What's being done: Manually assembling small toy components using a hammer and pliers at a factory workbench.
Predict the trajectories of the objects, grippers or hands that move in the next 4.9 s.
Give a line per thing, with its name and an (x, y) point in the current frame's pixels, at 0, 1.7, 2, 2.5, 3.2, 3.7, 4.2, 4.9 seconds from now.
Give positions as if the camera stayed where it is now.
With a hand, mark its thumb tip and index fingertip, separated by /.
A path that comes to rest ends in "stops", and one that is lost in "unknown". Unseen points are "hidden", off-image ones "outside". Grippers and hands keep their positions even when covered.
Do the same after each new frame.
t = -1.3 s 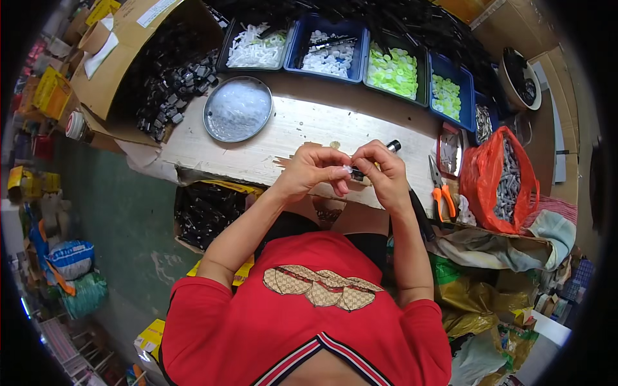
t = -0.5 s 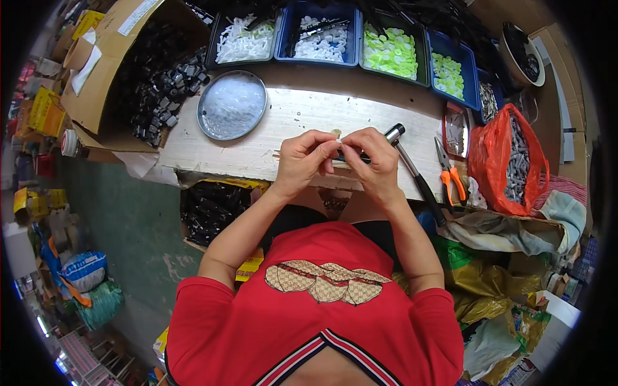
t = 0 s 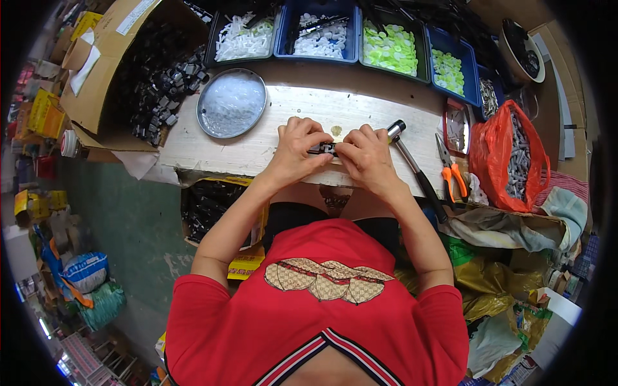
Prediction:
black plastic toy casing: (328, 149) (369, 154) (369, 154) (369, 154) hidden hidden (338, 152) (350, 152)
small pale green plastic gear: hidden hidden (431, 97) (381, 134) (360, 143) (353, 141) (338, 150) hidden
left hand: (327, 158)/(330, 142) (456, 63)/(452, 64) (430, 87)/(433, 94) (371, 135)/(377, 132) (354, 145)/(358, 138) (346, 142)/(348, 137) (332, 155)/(332, 149) (336, 155)/(338, 146)
right hand: (344, 156)/(340, 149) (455, 136)/(454, 131) (451, 125)/(449, 121) (390, 129)/(389, 128) (366, 143)/(362, 137) (359, 149)/(362, 142) (347, 153)/(349, 149) (399, 139)/(399, 132)

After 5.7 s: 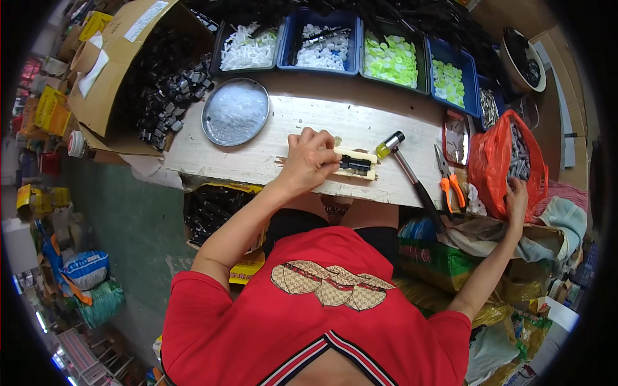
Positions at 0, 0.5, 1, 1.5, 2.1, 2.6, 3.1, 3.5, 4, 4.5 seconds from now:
black plastic toy casing: (348, 163) (334, 163) (334, 163) (334, 163) (334, 163) (334, 163) (334, 163) (334, 163) (334, 163) (347, 165)
small white plastic lever: hidden hidden (248, 30) (250, 30) hidden hidden (287, 130) (318, 144) (334, 160) (343, 164)
gray plastic cylinder: hidden hidden hidden hidden hidden (455, 157) (331, 151) (330, 149) (343, 163) (358, 167)
left hand: (335, 168)/(338, 162) (252, 58)/(243, 58) (251, 35)/(247, 33) (246, 28)/(248, 26) (226, 126)/(226, 119) (237, 129)/(236, 123) (280, 134)/(282, 127) (308, 147)/(313, 142) (328, 167)/(332, 159) (336, 169)/(338, 155)
right hand: (508, 184)/(512, 179) (509, 194)/(513, 193) (504, 189)/(507, 187) (513, 185)/(514, 183) (514, 171)/(516, 166) (460, 163)/(460, 152) (340, 161)/(345, 150) (341, 158)/(345, 149) (354, 168)/(356, 157) (372, 170)/(375, 161)

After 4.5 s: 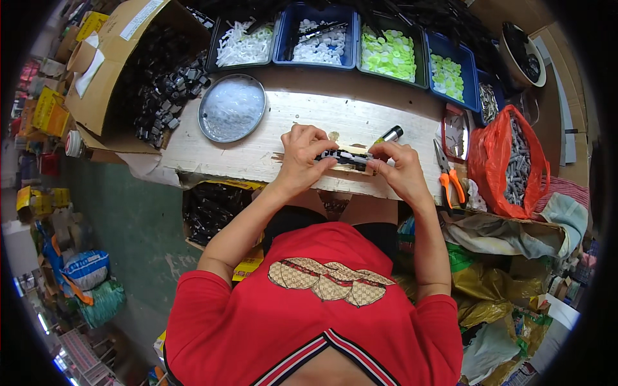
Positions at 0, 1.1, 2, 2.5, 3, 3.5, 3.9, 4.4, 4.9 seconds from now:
small hammer with yellow tip and black handle: (397, 140) (397, 140) (397, 140) (397, 140) (397, 140) (397, 140) (397, 140) (397, 140) (393, 180)
black plastic toy casing: (344, 158) (344, 158) (344, 158) (345, 165) (343, 161) (320, 155) (316, 155) (334, 158) (342, 158)
black plastic toy casing cover: hidden hidden hidden hidden hidden (338, 156) (322, 154) (335, 155) (343, 156)
black plastic toy casing: hidden hidden (394, 4) (382, 40) stops
left hand: (333, 163)/(334, 149) (331, 161)/(330, 159) (330, 164)/(331, 160) (328, 169)/(329, 166) (329, 164)/(327, 159) (311, 168)/(305, 138) (307, 160)/(305, 133) (308, 162)/(319, 145) (309, 159)/(334, 153)
right hand: (370, 163)/(372, 154) (371, 172)/(362, 166) (398, 27)/(406, 29) (411, 3)/(419, 8) (428, 42)/(440, 9) (353, 166)/(349, 143) (334, 166)/(330, 146) (373, 155)/(377, 136) (388, 175)/(389, 163)

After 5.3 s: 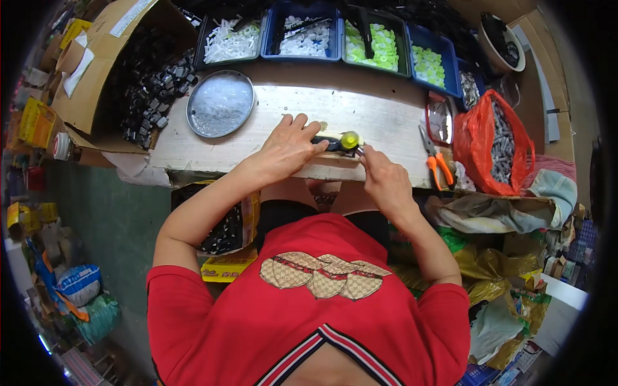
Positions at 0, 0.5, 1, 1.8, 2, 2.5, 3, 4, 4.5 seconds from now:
small hammer with yellow tip and black handle: (370, 162) (352, 145) (359, 142) (401, 166) stops
orange-handled pliers: (436, 160) (436, 160) (436, 160) (433, 159) (431, 161) (418, 163) (367, 165) (444, 170) (438, 169)
black plastic toy casing: (331, 147) (319, 146) (320, 147) (335, 149) (336, 148) (311, 149) (312, 144) hidden hidden
black plastic toy casing cover: (331, 144) (320, 143) (320, 144) (335, 147) (336, 146) (310, 149) (312, 144) hidden hidden
left hand: (300, 150)/(327, 143) (298, 150)/(315, 115) (291, 153)/(287, 104) (322, 153)/(337, 136) (323, 154)/(336, 136) (323, 130)/(328, 116) (323, 145)/(322, 134) (257, 207)/(256, 199) (186, 210)/(177, 207)
right hand: (366, 160)/(370, 153) (347, 145)/(348, 136) (353, 137)/(360, 139) (428, 169)/(436, 156) (429, 180)/(439, 168) (416, 184)/(415, 168) (374, 187)/(372, 166) (437, 178)/(446, 169) (439, 171)/(452, 166)

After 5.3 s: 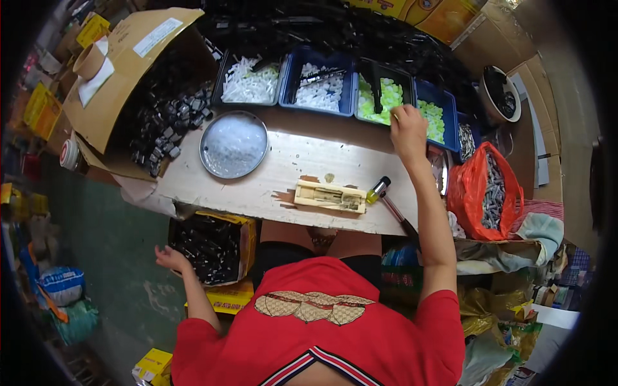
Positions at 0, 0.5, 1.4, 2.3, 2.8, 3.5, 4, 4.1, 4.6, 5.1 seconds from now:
black plastic toy casing: (376, 91) (362, 117) (320, 197) (348, 198) (367, 201) stops
small black and silver block: hidden hidden (289, 188) (305, 190) (303, 191) (303, 191) hidden hidden hidden hidden
small white plastic gear: hidden hidden hidden hidden hidden (336, 127) (343, 186) (346, 189) (348, 195) (343, 194)
left hand: (165, 248)/(155, 247) (176, 172)/(170, 164) (290, 195)/(291, 182) (303, 184)/(304, 177) (315, 103)/(312, 94) (333, 128)/(337, 122) (343, 189)/(345, 176) (347, 194)/(349, 174) (347, 198)/(348, 169) (343, 197)/(344, 170)
right hand: (390, 116)/(392, 111) (387, 83)/(391, 70) (335, 194)/(333, 182) (365, 181)/(363, 172) (436, 164)/(435, 162) (439, 176)/(437, 174) (407, 170)/(407, 166) (372, 182)/(374, 176) (352, 183)/(356, 178) (346, 190)/(348, 186)

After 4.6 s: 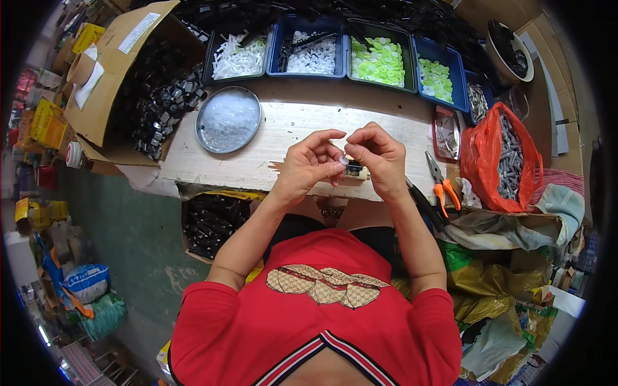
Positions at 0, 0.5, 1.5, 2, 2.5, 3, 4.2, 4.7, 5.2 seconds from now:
black plastic toy casing: (351, 168) (351, 168) (351, 168) (351, 168) (314, 162) (316, 162) (310, 162) (337, 163) (325, 167)
small white plastic gear: (344, 161) (338, 160) (318, 157) (319, 161) (317, 162) (316, 162) (312, 161) hidden hidden
left hand: (342, 164)/(343, 134) (338, 164)/(339, 135) (316, 162)/(323, 148) (306, 152)/(307, 144) (309, 159)/(312, 149) (308, 159)/(312, 150) (303, 158)/(303, 149) (316, 163)/(308, 154) (369, 69)/(369, 67)
right hand: (348, 148)/(351, 142) (341, 156)/(342, 151) (326, 163)/(325, 157) (330, 162)/(330, 157) (327, 162)/(331, 160) (326, 162)/(330, 160) (326, 163)/(327, 162) (375, 174)/(376, 168) (380, 169)/(386, 167)

